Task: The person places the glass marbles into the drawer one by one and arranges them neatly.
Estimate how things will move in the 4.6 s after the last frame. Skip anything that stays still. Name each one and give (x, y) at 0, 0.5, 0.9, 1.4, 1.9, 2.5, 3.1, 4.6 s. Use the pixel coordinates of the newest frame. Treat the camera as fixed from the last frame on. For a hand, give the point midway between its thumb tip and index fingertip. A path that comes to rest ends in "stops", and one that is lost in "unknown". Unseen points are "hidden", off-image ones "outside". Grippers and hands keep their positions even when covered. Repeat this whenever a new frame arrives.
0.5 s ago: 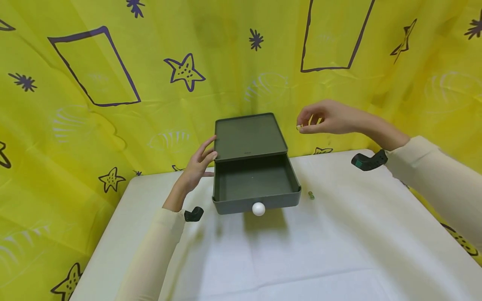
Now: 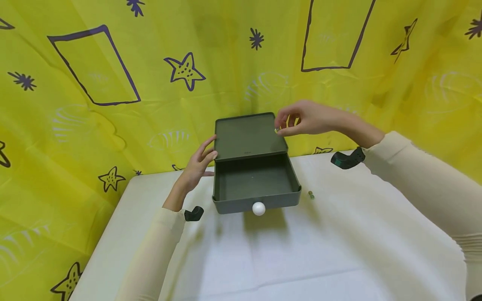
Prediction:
small glass marble: (277, 130) (258, 138) (245, 147) (234, 158) (232, 159) (232, 194) hidden hidden
right hand: (283, 134) (264, 141) (251, 150) (240, 161) (237, 162) (238, 161) (241, 158) (287, 141)

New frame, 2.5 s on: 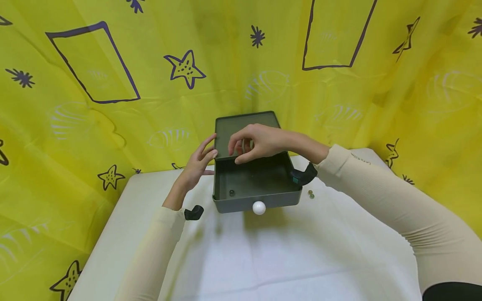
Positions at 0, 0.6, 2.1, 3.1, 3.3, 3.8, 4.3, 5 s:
right hand: (238, 160) (242, 157) (288, 140) (317, 154) (318, 161) (318, 176) (316, 184) (315, 190)

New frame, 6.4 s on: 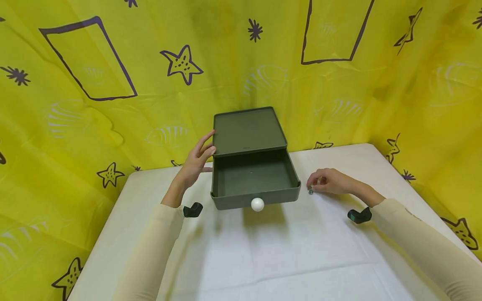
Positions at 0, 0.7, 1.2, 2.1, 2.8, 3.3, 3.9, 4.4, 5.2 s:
yellow-green glass marble: (310, 188) (311, 183) (316, 162) (330, 113) (327, 102) (313, 106) (272, 119) (244, 135) (228, 151)
right hand: (315, 189) (317, 185) (321, 165) (336, 116) (334, 106) (321, 108) (279, 122) (250, 138) (234, 153)

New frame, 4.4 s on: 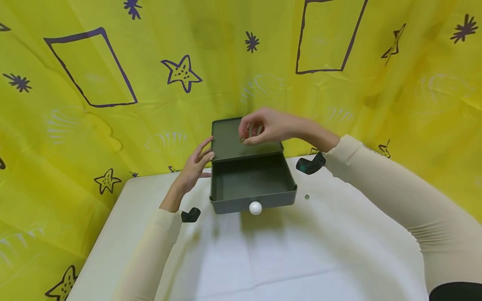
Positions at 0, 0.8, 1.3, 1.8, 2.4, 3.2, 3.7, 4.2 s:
yellow-green glass marble: (242, 140) (227, 156) (226, 157) (230, 182) hidden hidden hidden hidden
right hand: (248, 142) (232, 157) (231, 159) (230, 161) (231, 157) (265, 143) (292, 138) (308, 147)

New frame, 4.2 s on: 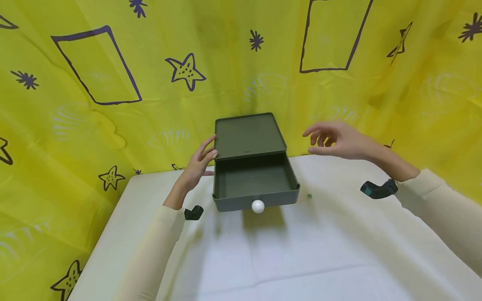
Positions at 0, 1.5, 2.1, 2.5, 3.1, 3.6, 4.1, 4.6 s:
green glass marble: (310, 196) (310, 196) (310, 196) (310, 196) (310, 196) (310, 196) (310, 194) (312, 184)
right hand: (312, 146) (315, 186) (313, 194) (314, 197) (315, 198) (315, 198) (316, 196) (318, 187)

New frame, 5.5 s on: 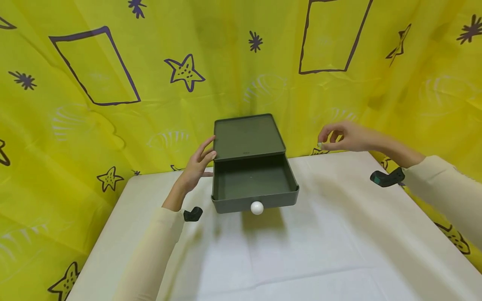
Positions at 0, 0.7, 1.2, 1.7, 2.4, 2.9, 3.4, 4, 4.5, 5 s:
green glass marble: (320, 145) (315, 132) (293, 131) (262, 139) (230, 162) (229, 163) (233, 186) hidden hidden hidden
right hand: (325, 148) (321, 134) (299, 133) (268, 140) (237, 164) (235, 166) (233, 166) (236, 162) (251, 163) (269, 180)

